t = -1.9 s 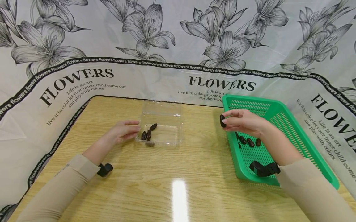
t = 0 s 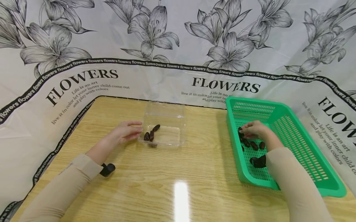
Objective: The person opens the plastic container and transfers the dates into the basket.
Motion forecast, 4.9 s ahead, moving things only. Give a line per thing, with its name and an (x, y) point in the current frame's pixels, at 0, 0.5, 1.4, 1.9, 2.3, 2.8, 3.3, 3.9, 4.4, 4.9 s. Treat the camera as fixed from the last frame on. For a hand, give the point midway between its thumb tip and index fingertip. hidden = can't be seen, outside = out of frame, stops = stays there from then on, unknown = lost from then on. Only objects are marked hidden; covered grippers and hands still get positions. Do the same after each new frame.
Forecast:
right hand: (244, 130) (249, 124) (235, 108) (210, 108) (191, 114) (175, 121) (167, 126) (161, 129) (161, 129) (158, 128)

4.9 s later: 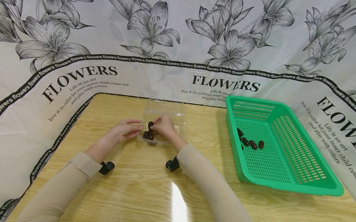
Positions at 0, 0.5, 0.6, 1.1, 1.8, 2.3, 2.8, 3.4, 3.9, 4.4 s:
dark brown date: (151, 125) (150, 124) (150, 124) (152, 118) (166, 107) (183, 102) (203, 101) (228, 104) (242, 114) (250, 127)
right hand: (158, 126) (157, 124) (156, 124) (159, 118) (173, 107) (191, 102) (210, 100) (234, 103) (247, 114) (254, 126)

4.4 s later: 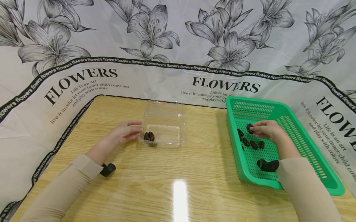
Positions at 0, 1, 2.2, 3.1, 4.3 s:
dark brown date: (250, 128) (248, 136) stops
right hand: (254, 127) (253, 123) (194, 114) (163, 128) (156, 134)

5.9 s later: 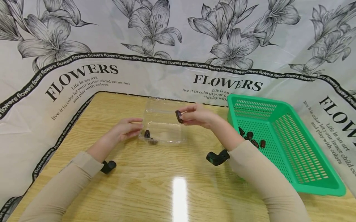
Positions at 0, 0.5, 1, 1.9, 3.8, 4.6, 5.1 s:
dark brown date: (179, 117) (200, 109) (221, 107) (246, 115) (256, 136) stops
right hand: (185, 114) (206, 107) (227, 106) (251, 114) (264, 130) (239, 109) (220, 105)

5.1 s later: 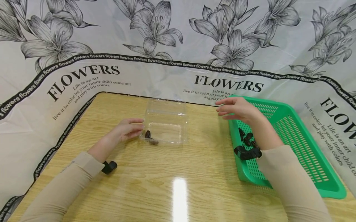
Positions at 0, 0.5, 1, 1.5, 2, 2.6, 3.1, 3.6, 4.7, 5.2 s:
dark brown date: (154, 142) (154, 142) (154, 142) (154, 142) (154, 142) (154, 142) (155, 137) (164, 127) (187, 113) (203, 111)
right hand: (221, 106) (188, 114) (167, 126) (160, 136) (157, 138) (157, 138) (158, 134) (168, 124) (191, 110) (208, 107)

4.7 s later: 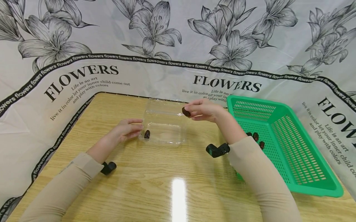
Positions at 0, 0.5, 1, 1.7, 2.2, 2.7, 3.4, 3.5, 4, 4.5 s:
dark brown date: (186, 112) (203, 110) (222, 111) (237, 117) (242, 120) (244, 121) (244, 127) stops
right hand: (190, 109) (207, 106) (226, 107) (241, 114) (246, 116) (247, 117) (247, 124) (247, 125) (250, 124) (242, 106)

